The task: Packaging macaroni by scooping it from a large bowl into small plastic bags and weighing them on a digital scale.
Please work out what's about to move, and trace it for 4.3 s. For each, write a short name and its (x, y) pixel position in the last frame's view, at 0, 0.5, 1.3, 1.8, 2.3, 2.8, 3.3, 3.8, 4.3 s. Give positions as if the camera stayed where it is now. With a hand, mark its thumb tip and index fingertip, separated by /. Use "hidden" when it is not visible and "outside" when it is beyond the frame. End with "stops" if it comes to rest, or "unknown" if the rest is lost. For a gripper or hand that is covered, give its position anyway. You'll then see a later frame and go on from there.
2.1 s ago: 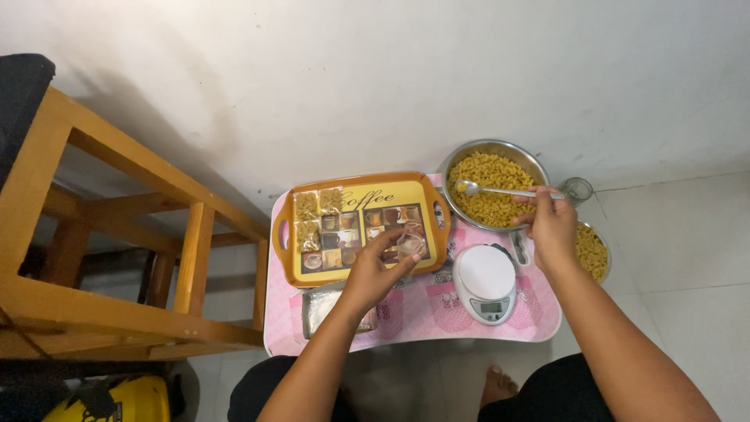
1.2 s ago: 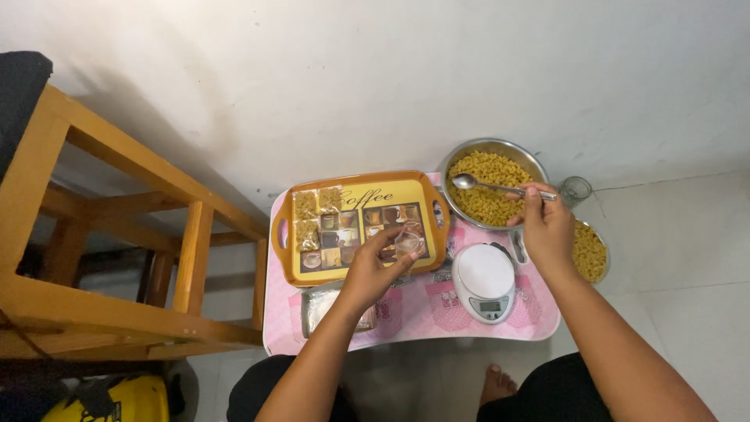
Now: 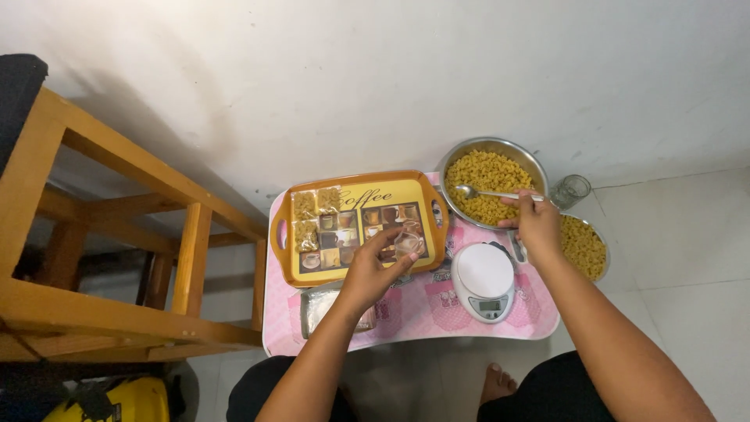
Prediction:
long metal spoon: (498, 195) (500, 195) (480, 209) (498, 188) (498, 195) (505, 194) (508, 196) (497, 194) (468, 218)
right hand: (527, 196)/(516, 193) (530, 195)/(518, 192) (518, 203)/(502, 204) (530, 192)/(515, 191) (523, 195)/(513, 194) (534, 195)/(524, 193) (540, 196)/(529, 193) (535, 191)/(521, 189) (495, 218)/(481, 218)

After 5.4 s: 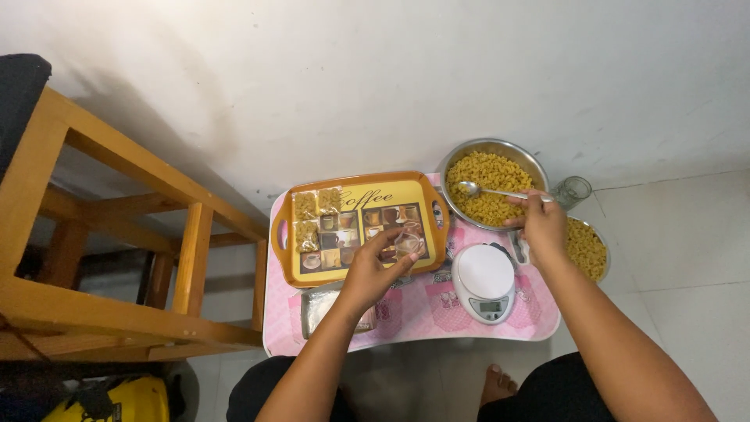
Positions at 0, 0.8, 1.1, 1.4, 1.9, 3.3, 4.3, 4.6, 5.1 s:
long metal spoon: (504, 193) (459, 232) (497, 190) (501, 194) (500, 195) (500, 194) (506, 191) (482, 205) (488, 198)
right hand: (536, 196)/(524, 193) (486, 230)/(474, 230) (529, 193)/(514, 190) (523, 194)/(514, 193) (531, 198)/(521, 194) (522, 193)/(513, 194) (540, 192)/(527, 188) (520, 200)/(506, 200) (518, 201)/(504, 199)

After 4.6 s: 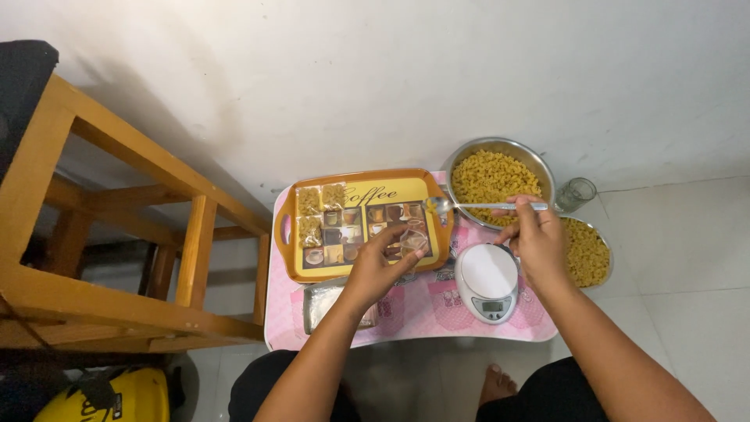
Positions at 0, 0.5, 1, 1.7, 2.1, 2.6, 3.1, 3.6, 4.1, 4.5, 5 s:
long metal spoon: (486, 205) (492, 198) (502, 196) (511, 192) (489, 207) (490, 203) (504, 196) (504, 198) (502, 198) (510, 193) (466, 225)
right hand: (525, 201)/(510, 200) (523, 202)/(509, 200) (527, 196)/(517, 196) (544, 195)/(533, 191) (526, 202)/(512, 203) (523, 203)/(506, 201) (528, 197)/(517, 196) (535, 197)/(523, 195) (533, 198)/(521, 197) (545, 194)/(532, 191) (494, 220)/(480, 221)

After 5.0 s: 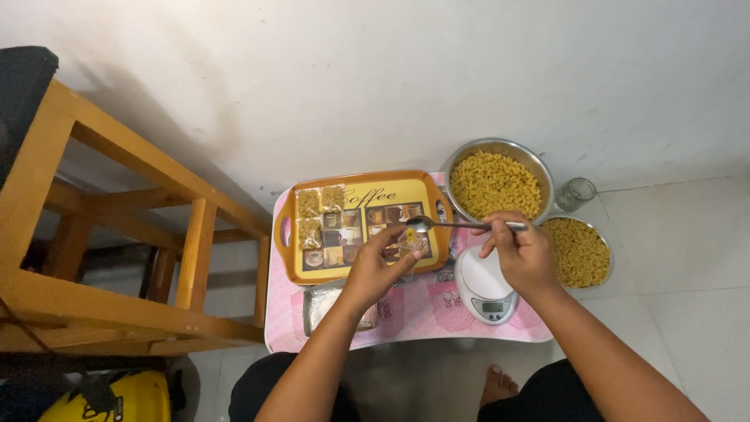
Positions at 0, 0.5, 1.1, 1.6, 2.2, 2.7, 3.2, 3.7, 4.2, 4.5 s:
long metal spoon: (465, 225) (509, 189) (502, 197) (514, 196) (479, 217) (504, 190) (502, 198) (508, 197) (516, 198) (517, 193)
right hand: (493, 220)/(480, 220) (536, 192)/(524, 191) (534, 198)/(523, 197) (545, 197)/(533, 194) (514, 209)/(500, 212) (532, 194)/(519, 194) (525, 197)/(514, 198) (537, 200)/(528, 197) (545, 199)/(533, 197) (549, 194)/(537, 191)

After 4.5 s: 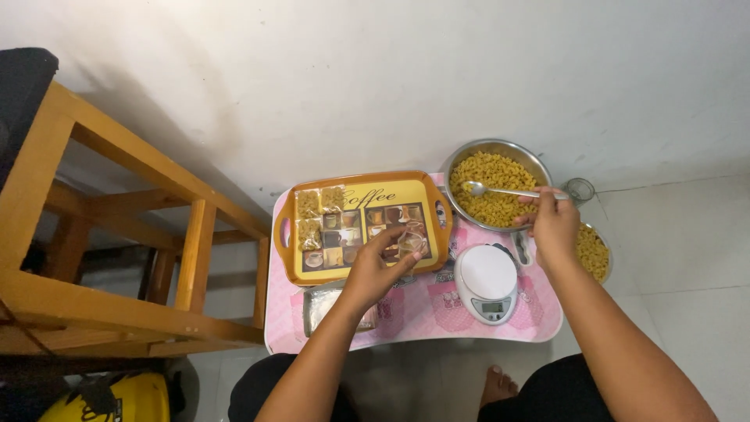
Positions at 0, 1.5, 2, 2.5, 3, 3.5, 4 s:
long metal spoon: (516, 192) (501, 197) (501, 198) (508, 193) (472, 220) (509, 191) (500, 197)
right hand: (548, 193)/(536, 190) (527, 199)/(518, 196) (530, 198)/(519, 197) (542, 194)/(530, 192) (511, 213)/(496, 216) (534, 195)/(523, 194) (530, 199)/(518, 195)

